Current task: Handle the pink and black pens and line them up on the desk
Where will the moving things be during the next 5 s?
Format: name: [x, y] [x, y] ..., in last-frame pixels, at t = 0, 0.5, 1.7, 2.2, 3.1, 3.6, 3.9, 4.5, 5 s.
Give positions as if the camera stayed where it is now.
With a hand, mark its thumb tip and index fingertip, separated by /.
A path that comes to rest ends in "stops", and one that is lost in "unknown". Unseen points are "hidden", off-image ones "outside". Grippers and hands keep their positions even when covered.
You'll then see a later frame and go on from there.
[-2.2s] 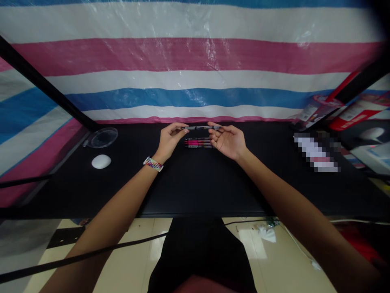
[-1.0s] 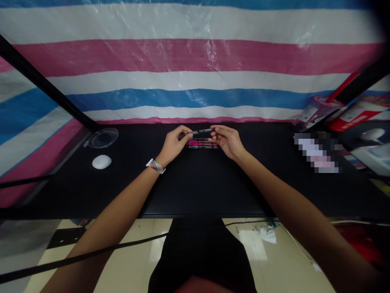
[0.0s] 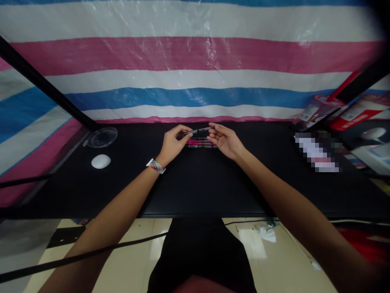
black pen with clear barrel: [202, 146] [202, 146] [202, 146] [202, 146] [202, 146] [202, 146] [202, 146] [199, 152] [199, 138]
left hand: [192, 134]/[193, 132] [191, 131]/[191, 139] [189, 133]/[191, 131] [186, 135]/[190, 135] [185, 128]/[187, 124] [188, 127]/[196, 126] [185, 127]/[190, 128] [185, 129]/[188, 130] [197, 137]/[199, 138]
right hand: [215, 126]/[212, 124] [212, 127]/[210, 127] [215, 132]/[209, 130] [216, 135]/[210, 133] [221, 127]/[215, 123] [215, 128]/[209, 124] [205, 141]/[202, 144] [200, 151]/[196, 146] [205, 140]/[200, 138]

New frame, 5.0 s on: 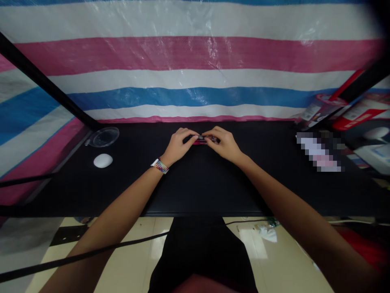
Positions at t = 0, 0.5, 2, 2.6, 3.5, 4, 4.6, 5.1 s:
black pen with clear barrel: [200, 138] [202, 131] [201, 129] [202, 127] [203, 126] [201, 129] stops
left hand: [198, 137]/[200, 138] [191, 133]/[193, 132] [186, 128]/[187, 133] [185, 129]/[186, 127] [184, 128]/[184, 127] [188, 131]/[188, 130] [183, 126]/[184, 135] [185, 126]/[188, 120]
right hand: [206, 139]/[201, 137] [214, 130]/[212, 130] [216, 127]/[215, 126] [218, 128]/[219, 125] [222, 127]/[222, 125] [216, 130]/[217, 127] stops

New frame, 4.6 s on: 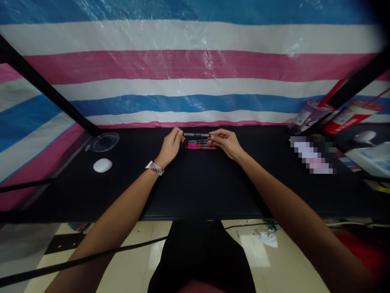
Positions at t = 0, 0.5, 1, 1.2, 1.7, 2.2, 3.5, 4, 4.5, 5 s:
left hand: [182, 131]/[182, 139] [184, 131]/[186, 125] [190, 137]/[183, 117] [187, 135]/[183, 118] [187, 135]/[187, 139] [188, 135]/[188, 133] [188, 134]/[189, 132] [190, 135]/[191, 132] [188, 134]/[190, 131] [186, 137]/[189, 136]
right hand: [210, 137]/[211, 134] [210, 136]/[211, 133] [210, 137]/[210, 134] [210, 137]/[210, 134] [210, 137]/[211, 134] [218, 132]/[207, 129] [217, 132]/[210, 129] [218, 130]/[213, 127] [214, 133]/[211, 131] [216, 138]/[210, 135]

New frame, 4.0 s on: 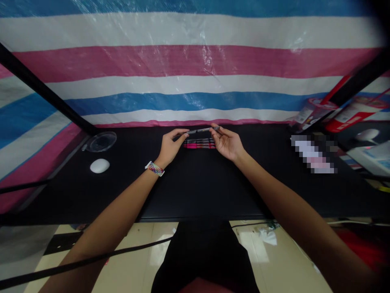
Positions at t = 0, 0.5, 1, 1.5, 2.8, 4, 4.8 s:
black pen with clear barrel: [199, 130] [200, 132] [199, 136] [199, 138] [200, 141] stops
pink pen: [199, 147] [199, 147] [199, 147] [199, 147] [199, 147] [196, 150] [196, 137]
left hand: [189, 134]/[190, 131] [187, 133]/[189, 131] [185, 136]/[189, 135] [184, 135]/[188, 137] [192, 137]/[196, 133] [194, 140]/[197, 141] [190, 138]/[191, 138]
right hand: [218, 129]/[212, 126] [214, 132]/[210, 130] [216, 137]/[209, 134] [216, 138]/[210, 136] [210, 137]/[207, 129] [199, 152]/[193, 149] [211, 135]/[211, 134]

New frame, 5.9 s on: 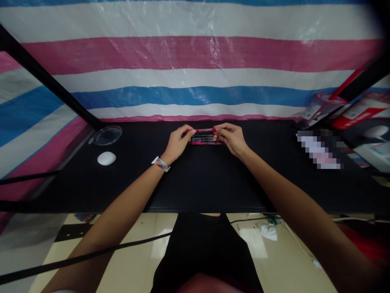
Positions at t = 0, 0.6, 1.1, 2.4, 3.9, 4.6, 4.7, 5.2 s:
left hand: [194, 131]/[195, 135] [194, 131]/[196, 131] [198, 136]/[200, 133] [191, 126]/[190, 130] [187, 127]/[188, 125] stops
right hand: [215, 129]/[215, 129] [214, 131]/[213, 131] [211, 132]/[212, 132] [217, 127]/[217, 125] [221, 128]/[222, 124] stops

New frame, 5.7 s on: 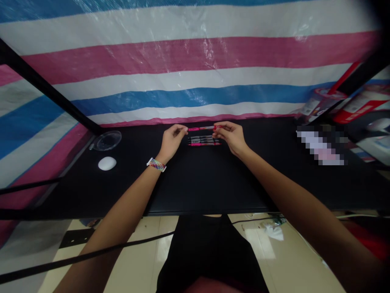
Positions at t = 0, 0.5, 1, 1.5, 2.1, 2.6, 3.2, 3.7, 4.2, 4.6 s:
left hand: [187, 130]/[188, 130] [191, 132]/[189, 125] [192, 134]/[190, 119] [190, 130]/[189, 138] [190, 131]/[190, 132] [191, 130]/[191, 130] stops
right hand: [215, 129]/[215, 126] [213, 130]/[214, 127] [212, 131]/[212, 128] [213, 131]/[213, 128] [222, 122]/[211, 121] [221, 124]/[212, 123] [222, 123]/[210, 123] [221, 123]/[211, 122] [222, 122]/[211, 122] [222, 120]/[211, 122]

